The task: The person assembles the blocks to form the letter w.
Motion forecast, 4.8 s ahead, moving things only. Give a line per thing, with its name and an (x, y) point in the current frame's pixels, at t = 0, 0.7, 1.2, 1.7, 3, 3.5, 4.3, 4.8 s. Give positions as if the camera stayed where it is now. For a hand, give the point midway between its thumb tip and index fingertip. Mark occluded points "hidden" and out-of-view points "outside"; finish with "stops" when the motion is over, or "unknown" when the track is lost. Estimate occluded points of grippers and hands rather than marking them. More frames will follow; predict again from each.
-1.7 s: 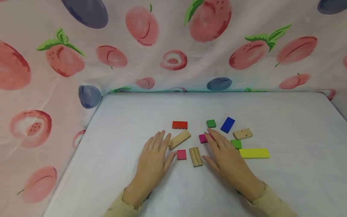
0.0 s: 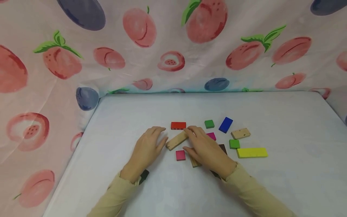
left hand: (168, 134) (170, 128) (173, 125) (176, 124) (176, 125) (175, 125) (171, 124) (170, 124)
right hand: (185, 140) (180, 140) stops

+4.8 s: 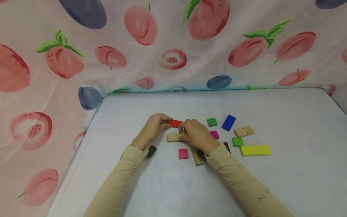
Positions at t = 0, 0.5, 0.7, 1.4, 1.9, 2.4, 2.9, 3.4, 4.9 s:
red rectangular block: (175, 124) (173, 123) (172, 124) (172, 123) (172, 122) (171, 122) (168, 122) (166, 123) (164, 124)

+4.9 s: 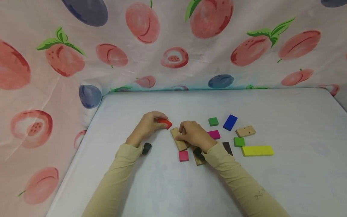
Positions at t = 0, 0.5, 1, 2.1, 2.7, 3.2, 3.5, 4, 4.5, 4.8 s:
left hand: (168, 122) (168, 122) (168, 121) (170, 123) (171, 126) (171, 126) (171, 126) (172, 125) (174, 127) (175, 132)
right hand: (179, 137) (179, 137) (179, 137) (176, 138) (174, 138) (174, 138) (174, 138) (173, 138) (175, 143) (177, 146)

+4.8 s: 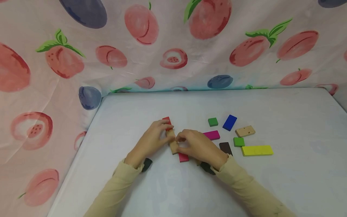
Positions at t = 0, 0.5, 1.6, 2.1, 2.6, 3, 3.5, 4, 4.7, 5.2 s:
right hand: (177, 146) (180, 153) (182, 157) (182, 157) (181, 158) (181, 158) (181, 157) (181, 156) (190, 153) (195, 157)

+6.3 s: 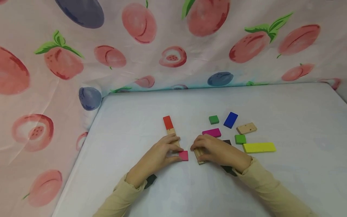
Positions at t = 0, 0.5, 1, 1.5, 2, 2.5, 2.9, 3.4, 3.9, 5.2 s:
striped wooden block: (200, 155) (199, 151) (197, 147) (195, 143) (193, 142) (192, 142) stops
right hand: (196, 156) (194, 151) (193, 147) (191, 143) (189, 141) (188, 141) (188, 141) (186, 143) (186, 143) (198, 128)

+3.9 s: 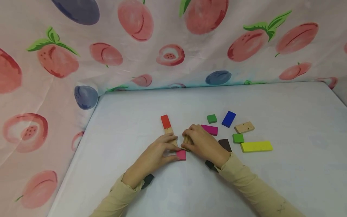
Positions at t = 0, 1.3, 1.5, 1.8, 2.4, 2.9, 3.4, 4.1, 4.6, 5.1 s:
magenta rectangular block: (210, 130) (210, 130) (210, 130) (210, 130) (207, 130) (207, 129) (204, 128) (203, 130) (201, 127) (200, 125)
left hand: (180, 156) (182, 148) (185, 147) (189, 147) (188, 150) stops
right hand: (184, 142) (195, 127) (198, 126) (201, 127) (205, 130) (204, 129) (201, 127) (201, 126) (199, 124) (197, 122)

